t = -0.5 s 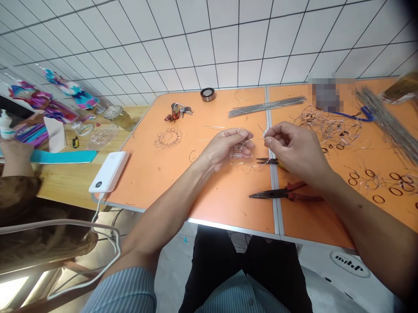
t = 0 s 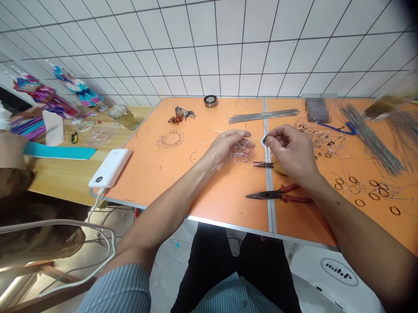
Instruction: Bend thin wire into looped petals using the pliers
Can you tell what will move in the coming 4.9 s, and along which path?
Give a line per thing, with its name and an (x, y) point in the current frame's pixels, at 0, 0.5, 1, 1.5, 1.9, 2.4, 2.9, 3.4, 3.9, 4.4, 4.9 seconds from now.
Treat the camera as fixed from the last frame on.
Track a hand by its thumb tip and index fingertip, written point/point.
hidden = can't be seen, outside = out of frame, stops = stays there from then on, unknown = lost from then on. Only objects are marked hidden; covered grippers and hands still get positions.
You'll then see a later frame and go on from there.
looped wire petal piece: (241, 152) (245, 143) (238, 147) (237, 144) (240, 147) (240, 147) (238, 146) (238, 147) (237, 154) (235, 167) (240, 176)
short thin wire strand: (266, 136) (271, 133) (264, 136) (266, 134) (273, 132) (275, 129) (274, 130) (274, 130) (265, 137) (261, 141) (257, 145)
left hand: (248, 130)/(249, 137) (250, 104)/(251, 127) (247, 111)/(247, 129) (245, 120)/(246, 126) (249, 136)/(246, 133) (249, 139)/(246, 140) (248, 129)/(246, 137) (250, 131)/(248, 136) (254, 136)/(248, 138) (241, 147)/(241, 147) (267, 142)/(255, 144)
right hand: (269, 140)/(267, 141) (271, 137)/(273, 135) (265, 142)/(267, 141) (266, 140)/(268, 139) (272, 137)/(274, 136) (273, 135)/(275, 136) (272, 137)/(273, 136) (272, 137)/(273, 137) (268, 140)/(268, 140) (265, 143)/(267, 144) (253, 146)/(259, 148)

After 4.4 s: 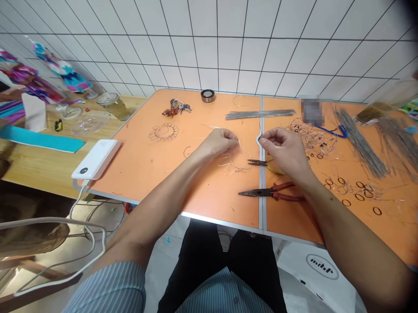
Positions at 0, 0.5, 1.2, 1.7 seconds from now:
looped wire petal piece: (230, 163) (234, 173) stops
short thin wire strand: (257, 138) (253, 142) (236, 142) (237, 139)
left hand: (237, 144)/(236, 144) (263, 140)/(250, 141) (242, 124)/(236, 126) (240, 134)/(240, 131)
right hand: (260, 141)/(262, 142) (248, 143)/(255, 145) (269, 160)/(263, 151) (272, 168)/(274, 170)

